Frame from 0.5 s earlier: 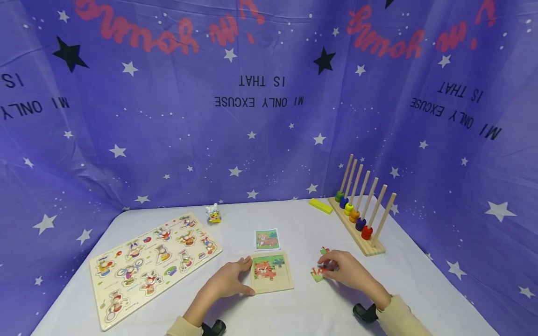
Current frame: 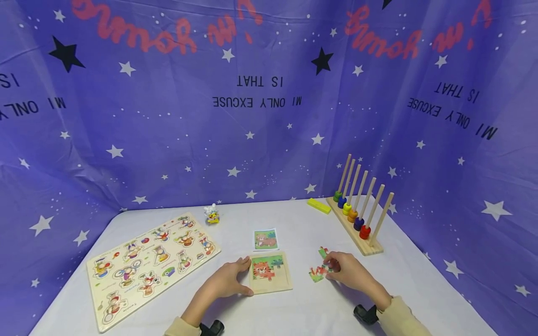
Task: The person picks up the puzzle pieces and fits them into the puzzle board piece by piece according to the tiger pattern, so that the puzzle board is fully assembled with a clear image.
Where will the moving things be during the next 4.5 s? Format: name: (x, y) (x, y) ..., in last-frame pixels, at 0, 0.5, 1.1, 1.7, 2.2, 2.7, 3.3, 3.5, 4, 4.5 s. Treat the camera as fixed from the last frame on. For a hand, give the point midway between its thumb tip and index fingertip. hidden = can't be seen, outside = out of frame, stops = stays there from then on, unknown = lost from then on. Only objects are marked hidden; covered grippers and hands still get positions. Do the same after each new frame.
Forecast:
orange and green tiger-back puzzle piece: (324, 271) (324, 270) (316, 268) (292, 268) (280, 271) stops
right hand: (324, 272) (324, 273) (317, 267) (293, 267) (280, 267) stops

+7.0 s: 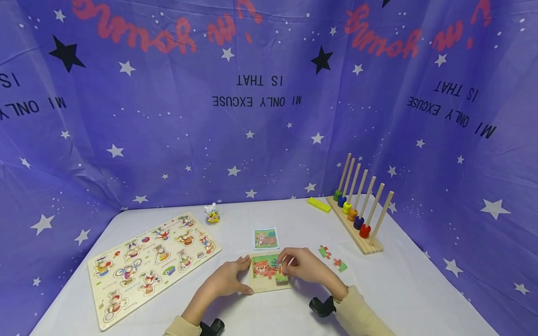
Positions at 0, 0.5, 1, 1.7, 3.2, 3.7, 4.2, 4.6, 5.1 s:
green corner puzzle piece with tiger paw: (282, 277) (267, 280) (260, 282) stops
right hand: (279, 269) (266, 272) (259, 276) (258, 281) (257, 286) (258, 285) (258, 285) (259, 284) (261, 280)

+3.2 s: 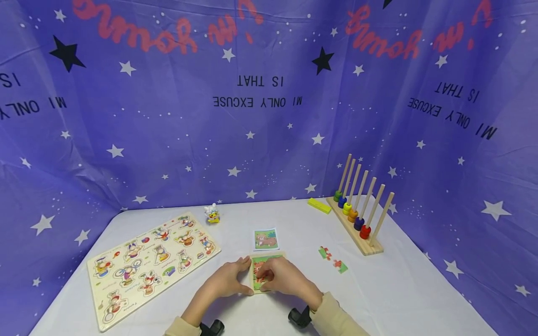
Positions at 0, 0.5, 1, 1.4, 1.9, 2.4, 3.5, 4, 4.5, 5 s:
right hand: (257, 287) (258, 286) (258, 286) (259, 284) (261, 281) (281, 263) (323, 257) stops

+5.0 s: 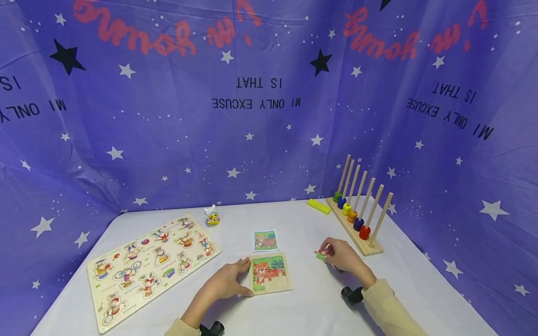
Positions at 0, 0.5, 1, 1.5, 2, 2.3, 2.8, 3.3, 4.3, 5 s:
green edge puzzle piece with tiger legs: (321, 255) (320, 257) (309, 259) (292, 266) (278, 277) (274, 281) (272, 282) stops
right hand: (322, 257) (321, 256) (307, 257) (289, 264) (274, 275) (270, 278) (267, 281) (267, 282) (268, 284) (272, 281)

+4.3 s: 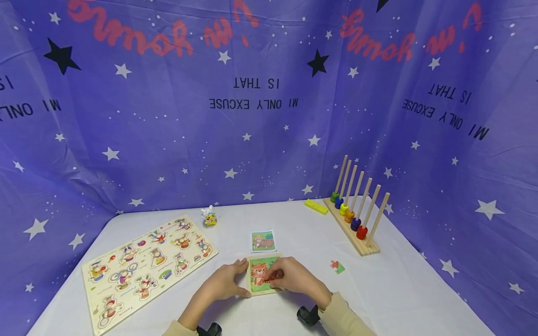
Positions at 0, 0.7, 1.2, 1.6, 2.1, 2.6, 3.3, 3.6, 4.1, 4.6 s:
green corner puzzle piece with orange tab: (338, 267) (338, 267) (338, 267) (338, 267) (338, 267) (337, 267) (319, 265) (302, 268) (284, 275) (280, 281)
right hand: (266, 285) (270, 282) (299, 272) (328, 271) (337, 269) (336, 270) (317, 264) (300, 265) (281, 272) (278, 278)

